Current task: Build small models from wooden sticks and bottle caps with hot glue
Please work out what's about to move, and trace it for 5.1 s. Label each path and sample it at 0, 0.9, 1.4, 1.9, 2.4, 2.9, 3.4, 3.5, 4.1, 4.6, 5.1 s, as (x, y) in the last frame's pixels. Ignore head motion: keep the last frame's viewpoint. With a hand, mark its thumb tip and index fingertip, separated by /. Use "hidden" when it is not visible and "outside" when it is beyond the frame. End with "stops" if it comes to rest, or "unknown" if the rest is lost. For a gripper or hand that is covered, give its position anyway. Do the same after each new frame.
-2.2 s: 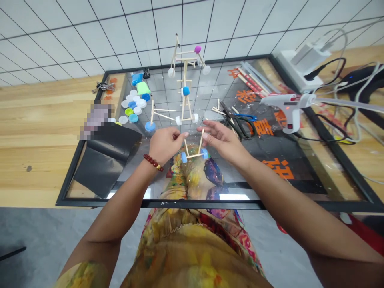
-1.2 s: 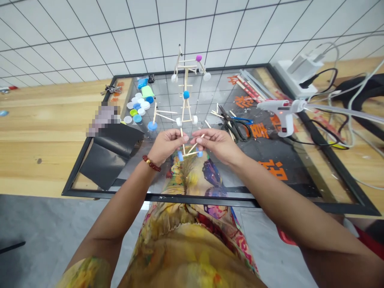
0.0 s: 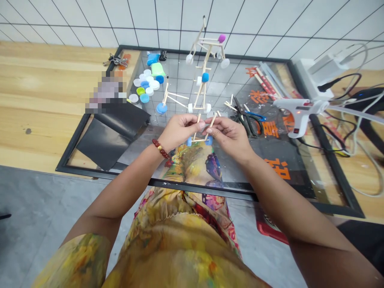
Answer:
left hand: (208, 124)/(202, 131) (213, 116)/(207, 121) (216, 121)/(206, 123) (219, 116)/(210, 119) (217, 116)/(208, 117) (202, 111)/(197, 113) (216, 117)/(204, 118) stops
right hand: (205, 130)/(201, 124) (199, 135)/(201, 128) (202, 136)/(210, 132) (201, 137)/(208, 133) (200, 145)/(204, 131) (202, 143)/(201, 128) (202, 134)/(203, 131) (202, 134)/(203, 133) stops

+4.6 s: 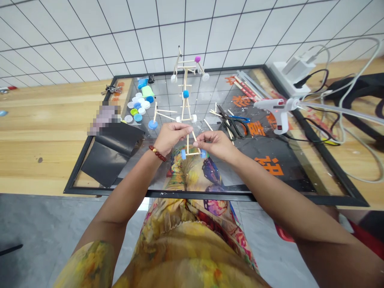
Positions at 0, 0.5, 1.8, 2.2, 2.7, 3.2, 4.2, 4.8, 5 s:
stick axle frame with two blue cap wheels: (193, 149) (192, 149) (184, 150) (185, 146) (184, 144) (186, 148) (185, 147) (184, 146) (188, 147)
white hot glue gun: (278, 109) (278, 109) (278, 109) (278, 109) (278, 109) (278, 109) (275, 106) (310, 96) (300, 98)
left hand: (200, 129)/(193, 130) (199, 128)/(191, 131) (184, 130)/(180, 135) (180, 127)/(178, 134) (178, 124)/(179, 125) (184, 125)/(185, 118) (184, 128)/(188, 121) (189, 148)/(174, 152) (187, 154)/(180, 147)
right hand: (190, 146)/(196, 146) (190, 144)/(194, 144) (211, 122)/(209, 130) (209, 122)/(209, 130) (213, 122)/(211, 131) (203, 134)/(198, 136) (266, 115)/(278, 115) (285, 102)/(284, 101) (279, 107)/(275, 108)

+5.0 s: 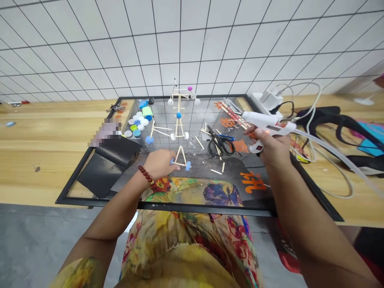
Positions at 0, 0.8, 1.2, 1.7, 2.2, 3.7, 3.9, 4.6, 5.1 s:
white hot glue gun: (268, 124) (209, 149) (211, 153) (209, 154) (208, 155) (207, 155) (207, 155) (207, 154) (208, 152)
left hand: (180, 167)/(174, 161) (177, 160)/(182, 154) (177, 162)/(183, 157) (177, 161)/(183, 156) (177, 160)/(184, 156) (176, 160)/(183, 155) stops
right hand: (252, 130)/(251, 130) (201, 158)/(206, 158) (203, 164)/(212, 164) (201, 165)/(211, 166) (201, 167)/(210, 165) (202, 168)/(211, 166) (203, 168)/(211, 166) (203, 167)/(209, 165) (207, 162)/(208, 164)

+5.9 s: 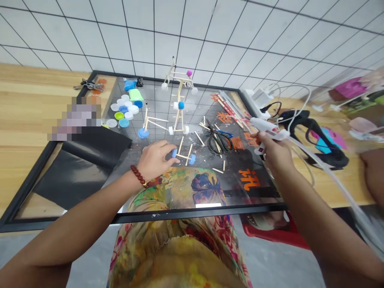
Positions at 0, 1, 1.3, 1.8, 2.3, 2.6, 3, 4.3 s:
white hot glue gun: (269, 130) (253, 133) stops
right hand: (258, 132)/(256, 134) (238, 168)/(237, 161) (195, 150)/(189, 151) (197, 146)/(196, 150) (197, 147)/(195, 152) (197, 148)/(195, 153) (197, 148)/(194, 153) (191, 155)/(187, 159)

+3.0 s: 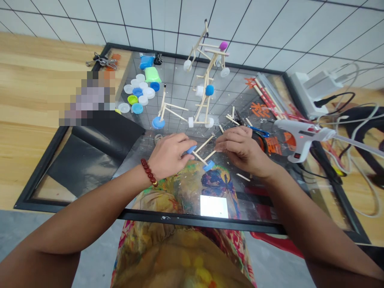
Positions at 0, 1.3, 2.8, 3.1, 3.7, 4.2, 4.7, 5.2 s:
stick axle frame with two blue cap wheels: (203, 154) (202, 155) (204, 155) (207, 157) (209, 159) stops
left hand: (193, 154)/(196, 145) (192, 154)/(196, 146) (194, 158)/(195, 149) (205, 174)/(196, 156) (203, 172)/(199, 161) stops
right hand: (220, 146)/(215, 152) (212, 153)/(206, 157) (210, 155)/(204, 155) (225, 144)/(213, 147) (228, 149)/(212, 151) (227, 150)/(208, 150) (227, 150)/(205, 147) (229, 148)/(209, 145)

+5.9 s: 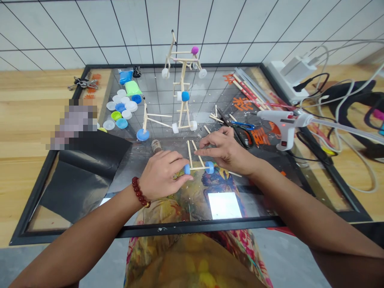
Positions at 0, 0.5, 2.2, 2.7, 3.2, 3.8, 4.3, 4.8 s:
stick fork frame with one blue cap wheel: (149, 121) (149, 121) (149, 121) (149, 121) (148, 120) (148, 118) (140, 134) (134, 128)
left hand: (193, 176)/(188, 166) (192, 174)/(188, 165) (178, 151)/(181, 142) (176, 153)/(182, 146) (140, 120)/(141, 122) (140, 119)/(141, 123) (126, 150)/(133, 143) (142, 147)/(139, 146)

